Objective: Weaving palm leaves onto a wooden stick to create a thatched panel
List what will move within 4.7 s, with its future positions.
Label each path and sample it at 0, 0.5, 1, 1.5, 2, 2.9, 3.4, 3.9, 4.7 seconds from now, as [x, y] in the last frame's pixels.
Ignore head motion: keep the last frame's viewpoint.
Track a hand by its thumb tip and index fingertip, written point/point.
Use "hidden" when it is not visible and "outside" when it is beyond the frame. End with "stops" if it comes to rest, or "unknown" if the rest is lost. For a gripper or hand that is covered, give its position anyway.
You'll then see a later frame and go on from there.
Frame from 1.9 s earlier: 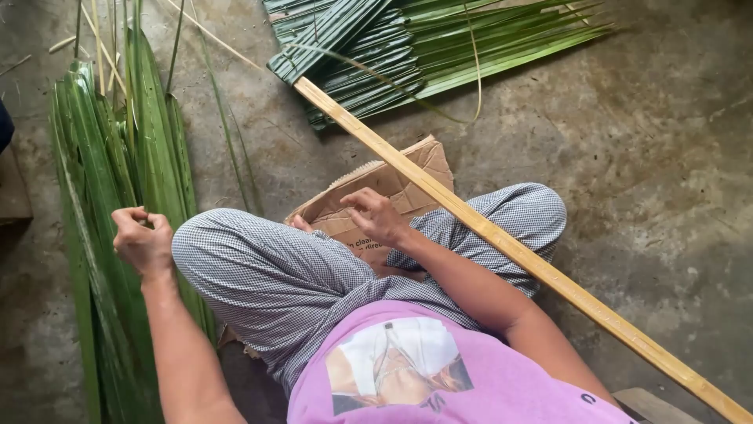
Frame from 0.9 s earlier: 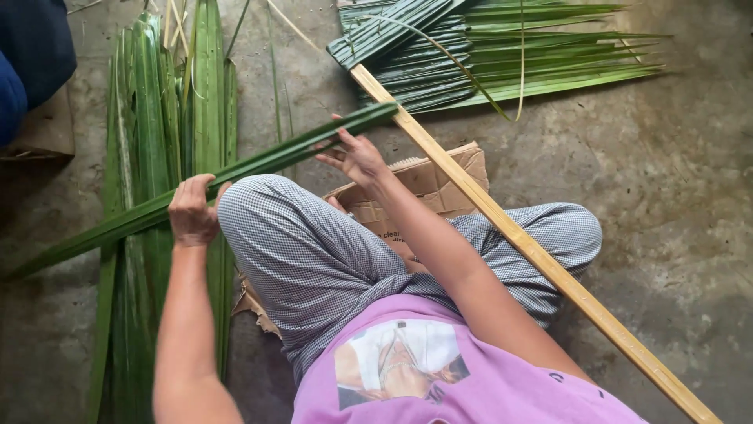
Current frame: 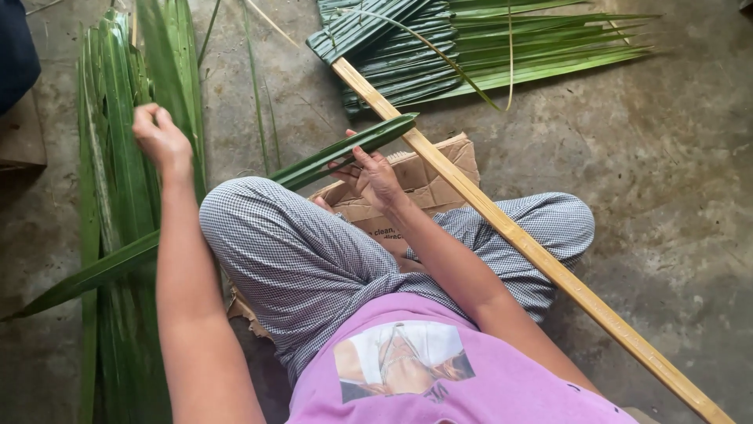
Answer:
long green palm leaf: [202, 224] [215, 153] [267, 135] [269, 135] [277, 146] [301, 123] [303, 130] [297, 133] [297, 142]
long green palm leaf: [174, 112] [150, 58] [166, 39] [160, 99] [231, 98] [295, 116] [297, 122] [289, 126] [289, 137]
left hand: [160, 111]/[161, 108] outside [163, 23]/[173, 9] [203, 80]/[189, 91] [323, 78]/[317, 75] [380, 80]/[371, 82] [392, 92]/[376, 85] [392, 98]/[374, 87] [392, 99]/[375, 91]
right hand: [355, 146]/[349, 131] [402, 103]/[392, 94] [415, 95]/[406, 85] [409, 93]/[403, 85] [419, 89]/[410, 90] [427, 84]/[417, 92] [429, 81]/[419, 90] [434, 83]/[426, 91] [424, 87]/[417, 91]

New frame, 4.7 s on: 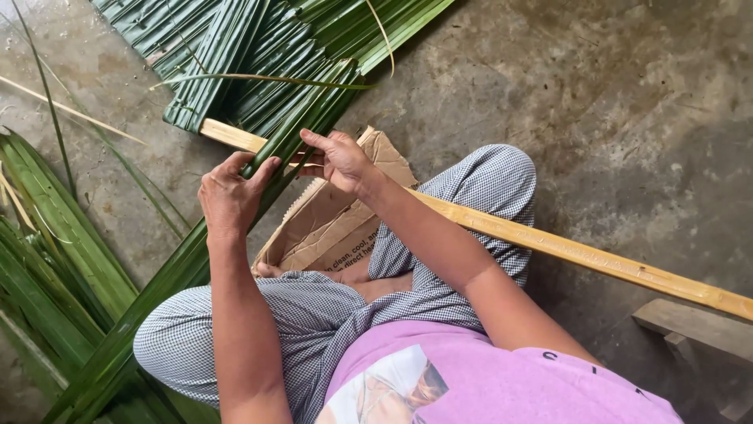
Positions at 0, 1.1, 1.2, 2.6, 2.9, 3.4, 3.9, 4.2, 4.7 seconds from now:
long green palm leaf: [205, 253] [218, 244] [219, 244] [222, 233] [225, 228] [223, 228] [212, 233] [207, 230] [197, 226]
long green palm leaf: [193, 253] [205, 242] [206, 243] [211, 230] [214, 226] [211, 227] [200, 231] [196, 227] [183, 221]
left hand: [276, 161]/[258, 160] [277, 174]/[239, 153] [275, 176]/[240, 156] [260, 169]/[235, 148] [261, 165]/[235, 144] [257, 161]/[230, 142] [246, 159]/[216, 138] [243, 157]/[217, 139] [238, 152]/[207, 129]
right hand: [303, 131]/[299, 137] [278, 87]/[287, 96] [280, 86]/[289, 95] [250, 110]/[268, 117] [251, 107]/[271, 115] [250, 102]/[264, 106] [237, 103]/[246, 110] [234, 101]/[242, 110] [235, 95]/[241, 100]

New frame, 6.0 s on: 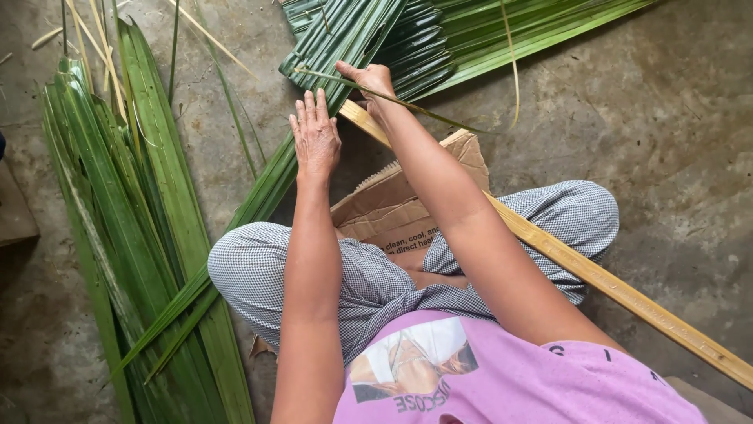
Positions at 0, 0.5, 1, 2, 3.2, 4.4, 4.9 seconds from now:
long wooden stick with woven leaves at one end: [525, 230] [525, 230] [525, 230] [519, 229] [507, 228] stops
long green palm leaf: [282, 171] [282, 170] [283, 170] [286, 186] [320, 90] [331, 84] [331, 84]
long green palm leaf: [273, 165] [272, 164] [273, 164] [277, 183] [307, 80] [315, 76] [316, 76]
left hand: [333, 121]/[318, 91] [334, 119]/[319, 90] [336, 118]/[316, 91] [317, 92]/[315, 132] [290, 81]/[297, 81] [297, 90]/[300, 91] [299, 92]/[302, 89]
right hand: [339, 64]/[344, 74] [334, 63]/[338, 76] [336, 63]/[341, 76] [326, 73]/[327, 79] [335, 55]/[331, 121] [343, 23]/[345, 48] [345, 30]/[346, 44]

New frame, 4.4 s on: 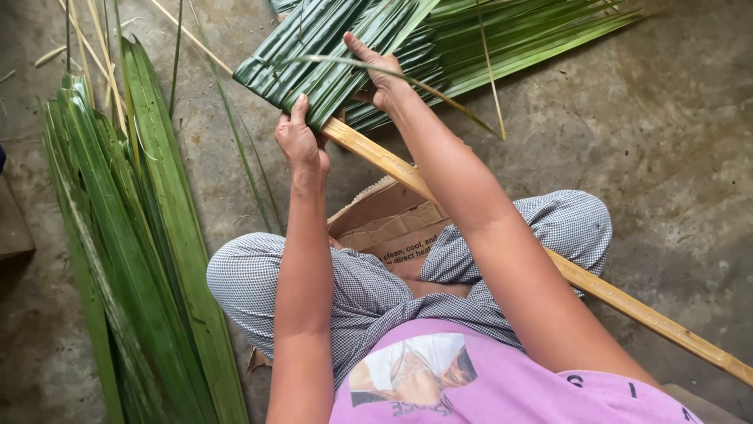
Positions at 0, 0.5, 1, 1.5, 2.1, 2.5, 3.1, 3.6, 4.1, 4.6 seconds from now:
left hand: [299, 100]/[303, 101] [301, 101]/[304, 99] [231, 94]/[257, 89] [231, 68]/[230, 52] [236, 71]/[231, 56] [231, 73]/[227, 57] [235, 73]/[231, 57] [232, 71]/[232, 51] [234, 69]/[234, 49] [235, 65]/[232, 44]
right hand: [346, 35]/[347, 59] [348, 41]/[348, 55] [351, 44]/[352, 53] [354, 49]/[349, 50] [361, 56]/[359, 63] [363, 63]/[362, 69] [363, 45]/[363, 59] [357, 51]/[359, 58] [359, 40]/[362, 47] [362, 28]/[359, 44]

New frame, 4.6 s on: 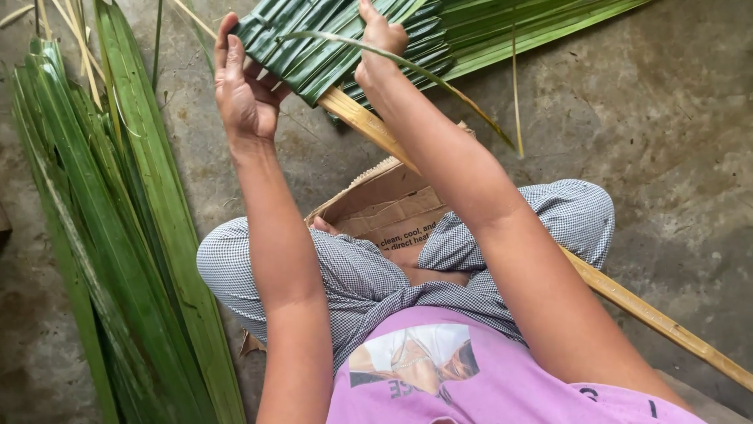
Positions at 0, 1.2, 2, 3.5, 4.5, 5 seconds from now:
long wooden stick with woven leaves at one end: [506, 219] [511, 219] [518, 224] [512, 234] [505, 217] [514, 228]
long green palm leaf: [338, 66] [340, 48] [353, 46] [359, 37] [361, 31] [354, 45]
long green palm leaf: [322, 55] [325, 38] [338, 36] [342, 29] [345, 23] [341, 36]
left hand: [230, 41]/[226, 16] [288, 52]/[294, 49] [296, 62]/[296, 54] [278, 76]/[263, 59] [340, 122]/[336, 113] [344, 117]/[340, 110]
right hand: [367, 3]/[363, 22] outside/[346, 15] [335, 51]/[319, 68] [339, 33]/[335, 45] [340, 2]/[335, 19] [337, 9]/[331, 31]

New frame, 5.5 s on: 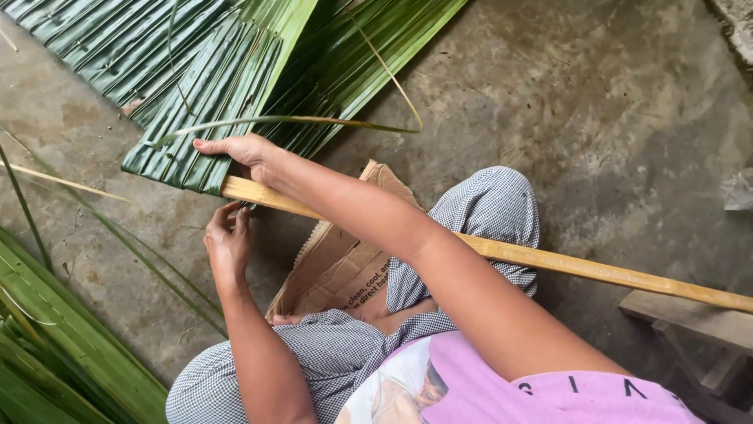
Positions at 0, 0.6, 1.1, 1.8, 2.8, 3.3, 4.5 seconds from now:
long green palm leaf: [232, 135] [237, 136] [235, 137] [239, 136] [237, 133] [235, 134] [215, 145]
long green palm leaf: [216, 132] [222, 132] [220, 134] [224, 132] [222, 128] [219, 129] [199, 140]
left hand: [244, 210]/[237, 204] [245, 209]/[240, 204] [245, 211]/[239, 205] [246, 212]/[239, 207] [247, 212]/[241, 207] [248, 212]/[242, 206] [55, 179]/[45, 161]
right hand: [196, 142]/[210, 148] [200, 144]/[216, 150] [196, 147]/[211, 151] [201, 146]/[216, 151] [196, 146]/[215, 152] [190, 148]/[208, 154] [170, 169]/[171, 164]

